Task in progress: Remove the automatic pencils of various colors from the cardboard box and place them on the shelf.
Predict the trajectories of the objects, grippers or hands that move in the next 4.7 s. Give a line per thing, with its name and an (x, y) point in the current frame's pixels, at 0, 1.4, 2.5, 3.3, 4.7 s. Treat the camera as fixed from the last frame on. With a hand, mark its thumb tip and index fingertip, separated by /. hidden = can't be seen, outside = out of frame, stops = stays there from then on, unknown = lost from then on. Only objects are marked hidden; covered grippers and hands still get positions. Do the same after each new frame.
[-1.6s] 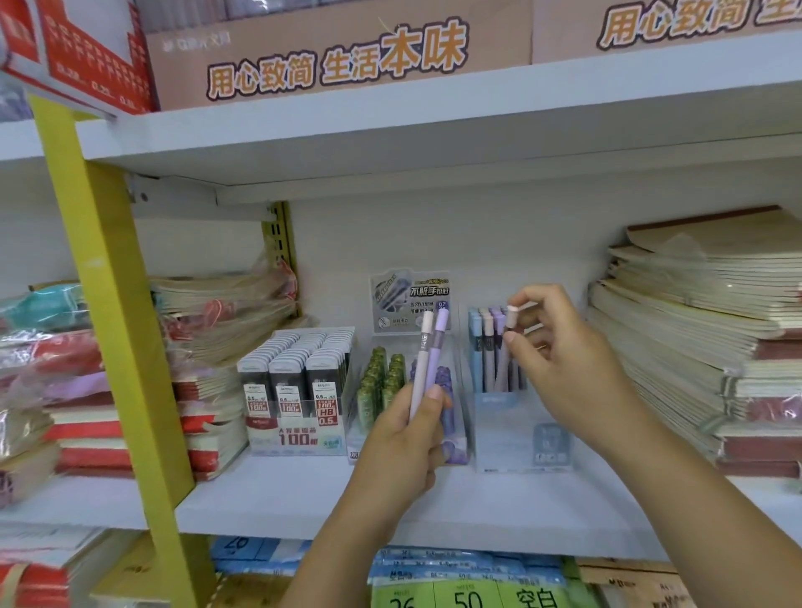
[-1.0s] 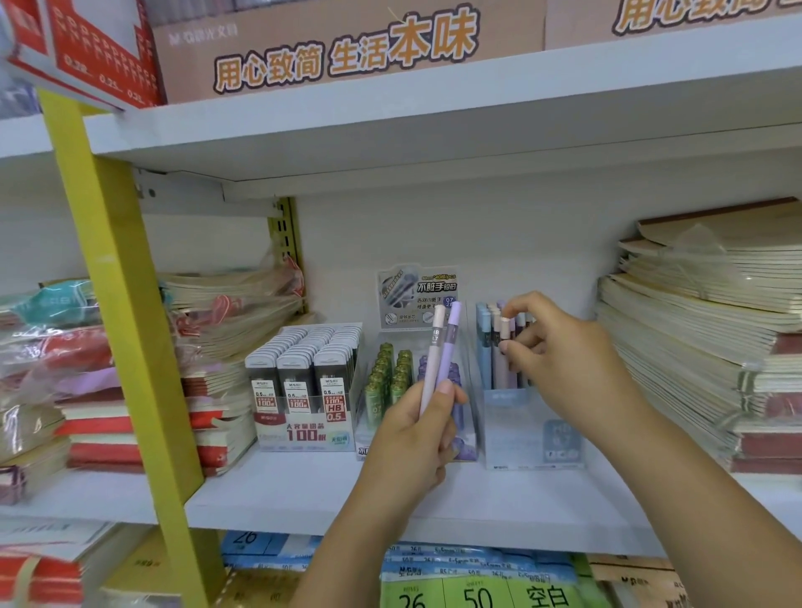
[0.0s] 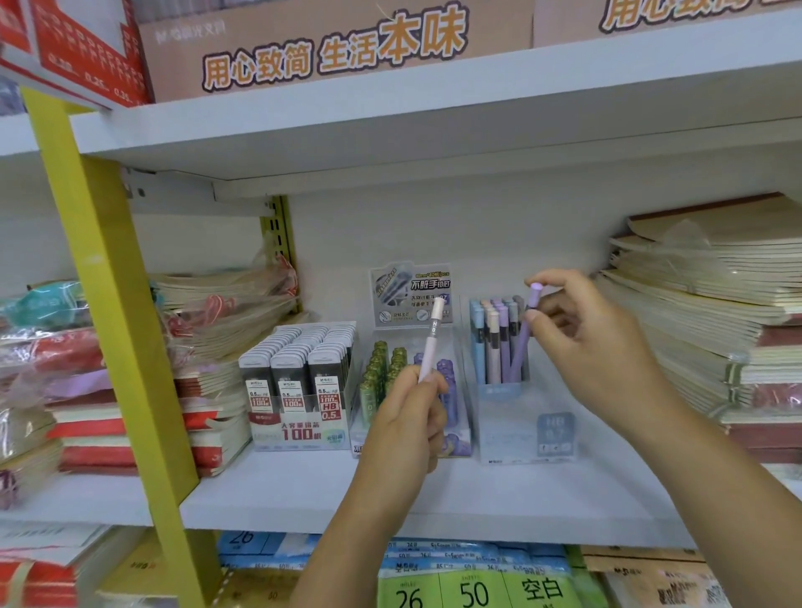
purple mechanical pencil: (523, 335) (512, 348) stops
off-white mechanical pencil: (430, 350) (441, 355) (522, 336) (517, 346) hidden
left hand: (434, 381)/(452, 400) (443, 378)/(472, 395) (483, 414)/(478, 360) (481, 422)/(474, 359) outside
right hand: (525, 314)/(522, 288) (514, 332)/(502, 306) (515, 324)/(517, 296) (525, 327)/(512, 293) outside

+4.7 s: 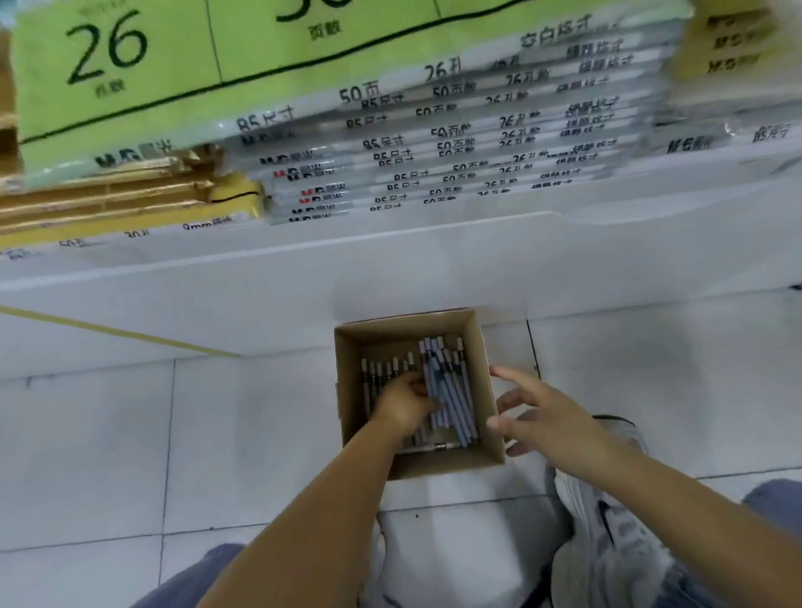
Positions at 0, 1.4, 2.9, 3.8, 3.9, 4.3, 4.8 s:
left hand: (442, 403)/(435, 382) (454, 387)/(453, 386) unknown

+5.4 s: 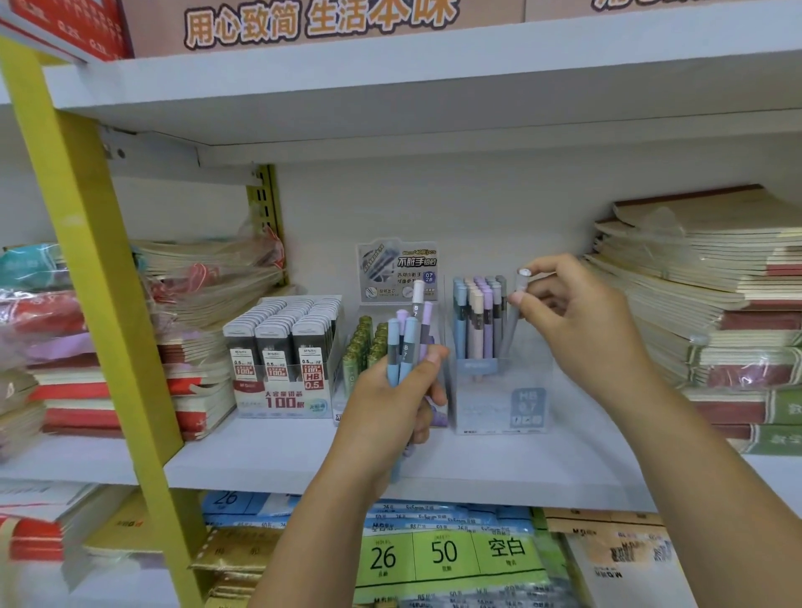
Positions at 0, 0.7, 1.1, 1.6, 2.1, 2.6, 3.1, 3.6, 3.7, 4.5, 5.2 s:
bunch of pastel mechanical pencils: (407, 357) (424, 364) (440, 364) (418, 360) (415, 360) (417, 361) (428, 370) (414, 361) (413, 361) (428, 373) (388, 358)
purple mechanical pencil: (424, 345) (441, 364) (459, 378) (545, 289) (511, 327) (496, 334) (494, 333) (491, 332) (491, 332) (491, 332) hidden
gray mechanical pencil: (415, 326) (427, 332) (451, 338) (436, 341) (436, 342) (441, 343) (463, 335) (530, 313) (519, 321) (505, 331) hidden
blue mechanical pencil: hidden hidden hidden hidden hidden (420, 372) (433, 390) (420, 363) (420, 364) (442, 390) (495, 306)
purple mechanical pencil: hidden hidden hidden hidden hidden hidden (425, 344) (414, 344) (413, 345) (424, 353) (390, 347)
left hand: (438, 349)/(443, 372) (457, 359)/(470, 363) (477, 357)/(496, 359) (451, 356)/(454, 370) (437, 364)/(445, 359) (440, 366)/(453, 356) (458, 362)/(474, 351) (433, 357)/(441, 363) (432, 357)/(438, 367) (452, 355)/(473, 362) (417, 367)/(419, 368)
right hand: (511, 294)/(519, 276) (511, 310)/(505, 281) (461, 328)/(453, 302) (567, 250)/(576, 225) (510, 301)/(506, 279) (491, 313)/(494, 289) (468, 300)/(463, 271) (528, 290)/(530, 266) (516, 303)/(515, 280) (505, 294)/(496, 286) (516, 269)/(521, 262)

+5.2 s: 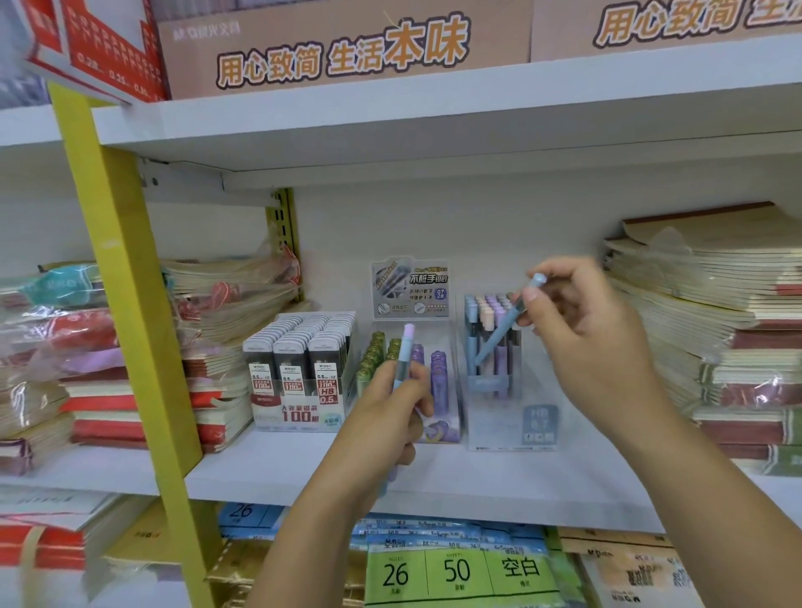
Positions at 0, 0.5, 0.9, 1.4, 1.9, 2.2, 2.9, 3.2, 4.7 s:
blue mechanical pencil: (505, 325) (482, 352) (470, 341) (472, 344) (472, 344) (472, 344) (472, 344) hidden hidden
purple mechanical pencil: (402, 364) (408, 368) (405, 357) (415, 352) (516, 317) (532, 336) (509, 353) (507, 355) hidden
blue mechanical pencil: hidden hidden hidden hidden (423, 396) (413, 398) (424, 385) (450, 379) (469, 349)
left hand: (429, 383)/(431, 384) (416, 373)/(430, 389) (411, 362)/(434, 366) (420, 356)/(448, 353) (451, 351)/(476, 358) (434, 370)/(426, 385) (435, 368)/(459, 381) (459, 366)/(485, 374) (467, 408)/(471, 358)
right hand: (525, 288)/(529, 282) (484, 319)/(490, 306) (465, 314)/(465, 300) (473, 307)/(454, 293) (548, 269)/(557, 245) (535, 304)/(538, 286) (509, 335)/(502, 315) (507, 311)/(495, 294) (496, 330)/(476, 297)

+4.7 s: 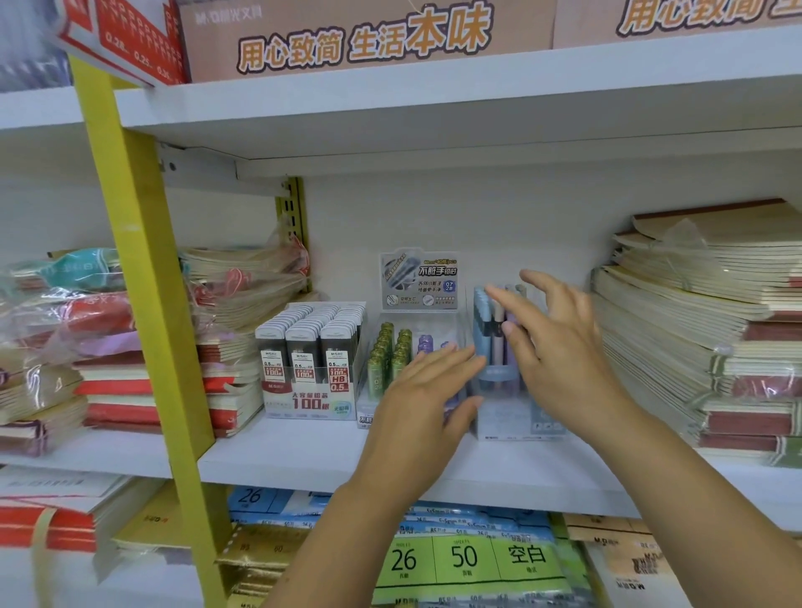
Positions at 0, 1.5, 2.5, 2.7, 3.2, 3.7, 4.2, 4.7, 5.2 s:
bunch of pastel mechanical pencils: hidden outside outside outside (512, 606) (478, 384) (442, 363) (453, 364) (441, 344)
gray mechanical pencil: hidden hidden hidden hidden hidden (562, 364) (549, 324) (540, 326) (535, 326)
pale pink mechanical pencil: hidden hidden hidden hidden hidden hidden (458, 351) (470, 355) (460, 332)
blue mechanical pencil: hidden hidden hidden hidden hidden hidden (450, 357) (462, 358) (450, 335)
pale pink mechanical pencil: hidden hidden hidden hidden hidden hidden (442, 351) (453, 354) (441, 334)
left hand: (480, 397)/(484, 348) outside outside outside outside (505, 408)/(513, 412) (464, 375)/(480, 393) (470, 382)/(486, 381) (459, 357)/(479, 350)
right hand: (509, 321)/(489, 287) outside outside outside (476, 581)/(482, 607) (589, 324)/(586, 310) (551, 305)/(551, 288) (538, 310)/(538, 289) (534, 293)/(533, 275)

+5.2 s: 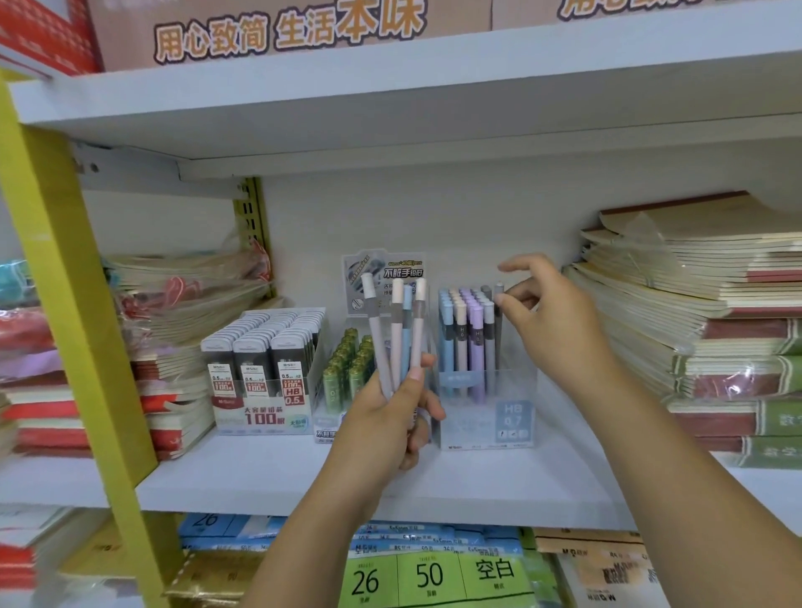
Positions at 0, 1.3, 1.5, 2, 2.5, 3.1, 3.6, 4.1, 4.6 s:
bunch of pastel mechanical pencils: (396, 351) (400, 342) (399, 347) (397, 349) (422, 351) (393, 352) (395, 353) (419, 344) (407, 351)
pale pink mechanical pencil: (416, 338) (512, 314) (485, 337) (476, 344) hidden hidden hidden hidden hidden
blue mechanical pencil: (406, 341) (415, 336) (413, 340) (411, 346) (438, 350) (463, 340) (450, 348) stops
pale pink mechanical pencil: (396, 341) (405, 334) (403, 338) (399, 343) (425, 344) (402, 348) (403, 352) (428, 348) (495, 322)
left hand: (414, 365)/(436, 356) (423, 357)/(442, 365) (418, 361)/(434, 377) (413, 367)/(436, 383) (439, 372)/(467, 382) (401, 369)/(414, 387) (392, 368)/(419, 383) (416, 363)/(443, 377) (415, 369)/(443, 361)
right hand: (494, 294)/(493, 276) (516, 284)/(523, 255) (484, 314)/(492, 295) (463, 325)/(472, 302) (447, 318)/(442, 291) (466, 314)/(475, 297) (454, 322)/(452, 301) (438, 316)/(430, 283) (498, 297)/(497, 264)

